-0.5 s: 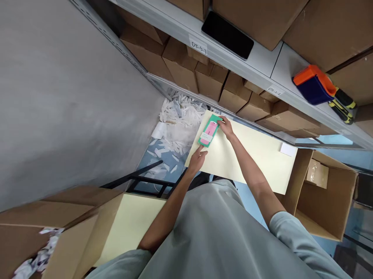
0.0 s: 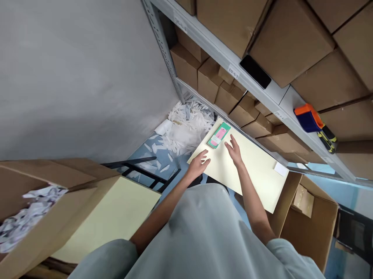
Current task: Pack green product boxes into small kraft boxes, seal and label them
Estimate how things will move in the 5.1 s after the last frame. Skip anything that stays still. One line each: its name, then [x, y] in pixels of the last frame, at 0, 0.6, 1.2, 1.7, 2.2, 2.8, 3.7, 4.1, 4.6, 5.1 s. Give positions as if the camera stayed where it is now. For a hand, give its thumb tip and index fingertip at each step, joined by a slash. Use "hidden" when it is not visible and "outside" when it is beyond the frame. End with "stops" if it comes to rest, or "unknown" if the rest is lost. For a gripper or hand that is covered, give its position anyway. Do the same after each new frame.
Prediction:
small kraft box with white label: hidden outside outside outside outside outside [143, 275] [221, 208] [248, 169] [248, 168]
left hand: [209, 160]/[208, 150] [201, 197]/[199, 178] outside outside outside outside outside [190, 252]/[188, 231] [240, 169]/[239, 160] [246, 164]/[246, 158]
right hand: [224, 141]/[229, 133] [214, 198]/[214, 170] outside outside outside outside outside/[179, 275] [263, 241]/[259, 226] [278, 195]/[274, 191] [267, 189]/[266, 183]

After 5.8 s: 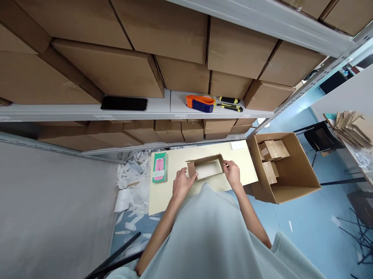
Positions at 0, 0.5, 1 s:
left hand: [196, 173]/[188, 168] [197, 174]/[196, 166] [203, 174]/[199, 168]

